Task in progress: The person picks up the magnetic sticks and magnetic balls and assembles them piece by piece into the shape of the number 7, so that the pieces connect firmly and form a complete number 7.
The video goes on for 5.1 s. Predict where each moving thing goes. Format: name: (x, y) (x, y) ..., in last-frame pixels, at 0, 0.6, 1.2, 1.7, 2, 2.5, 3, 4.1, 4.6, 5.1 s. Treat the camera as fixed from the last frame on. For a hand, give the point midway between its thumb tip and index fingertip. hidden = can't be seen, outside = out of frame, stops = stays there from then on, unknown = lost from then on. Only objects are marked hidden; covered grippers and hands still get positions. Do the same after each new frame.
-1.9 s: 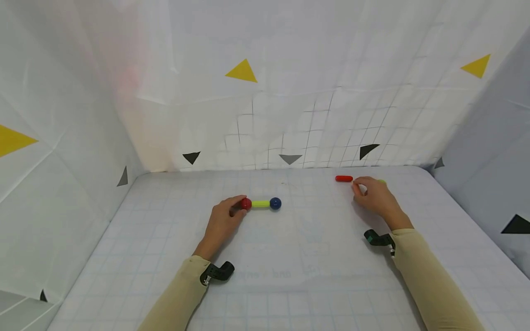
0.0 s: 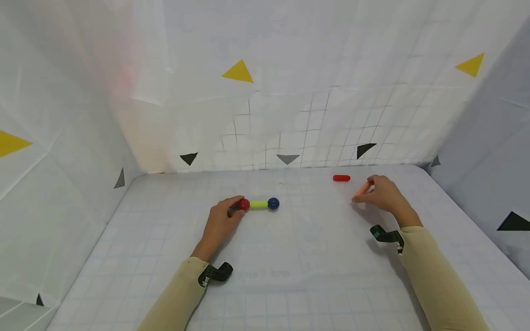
long orange magnetic stick: (362, 190) (353, 185) (341, 186) (329, 189) (323, 192) (315, 194) (310, 198) (294, 208) (287, 213) (281, 217)
green magnetic ball: hidden (391, 189) (389, 193) (390, 203) stops
right hand: (366, 192) (357, 184) (346, 184) (334, 188) (327, 191) (319, 194) (313, 197) (298, 208) (290, 212) (284, 216)

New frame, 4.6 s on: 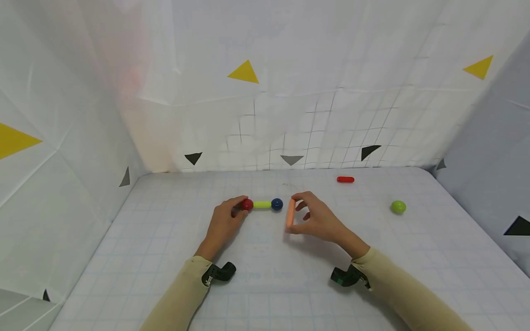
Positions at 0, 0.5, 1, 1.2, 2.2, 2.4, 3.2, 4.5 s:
long orange magnetic stick: (291, 214) (284, 218) (281, 222) (279, 222) stops
right hand: (294, 213) (287, 217) (283, 221) (283, 222) (278, 224) stops

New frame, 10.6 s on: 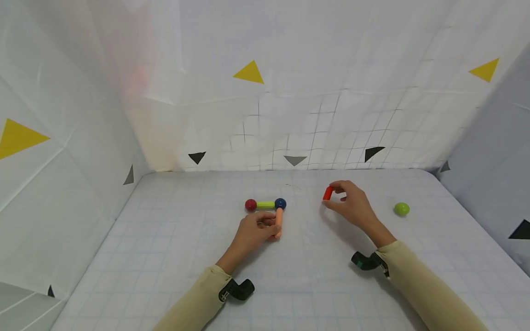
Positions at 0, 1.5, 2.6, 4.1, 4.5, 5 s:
short red magnetic stick: (328, 194) (308, 210) (286, 234) (278, 245) stops
right hand: (333, 194) (312, 211) (291, 236) (282, 247) stops

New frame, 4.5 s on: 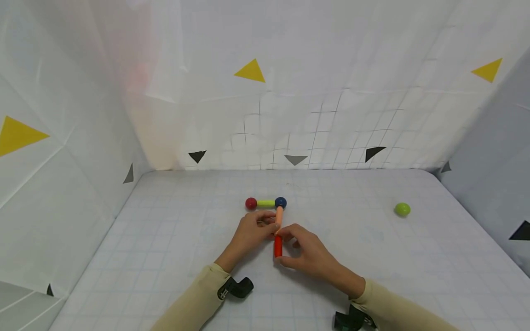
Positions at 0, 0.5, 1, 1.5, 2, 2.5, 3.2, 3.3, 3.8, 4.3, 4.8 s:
short red magnetic stick: (278, 246) (279, 246) (284, 247) (284, 249) (285, 248) (286, 248) (287, 239) (288, 238) (287, 240) (283, 241) (276, 245)

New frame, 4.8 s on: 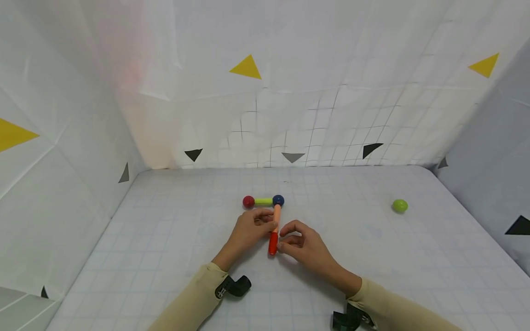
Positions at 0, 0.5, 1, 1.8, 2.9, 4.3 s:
left hand: (281, 219) (281, 219) (280, 220) (279, 228) (284, 230) (284, 230)
right hand: (285, 240) (284, 240) (284, 238) (284, 237) (286, 235) (313, 215)

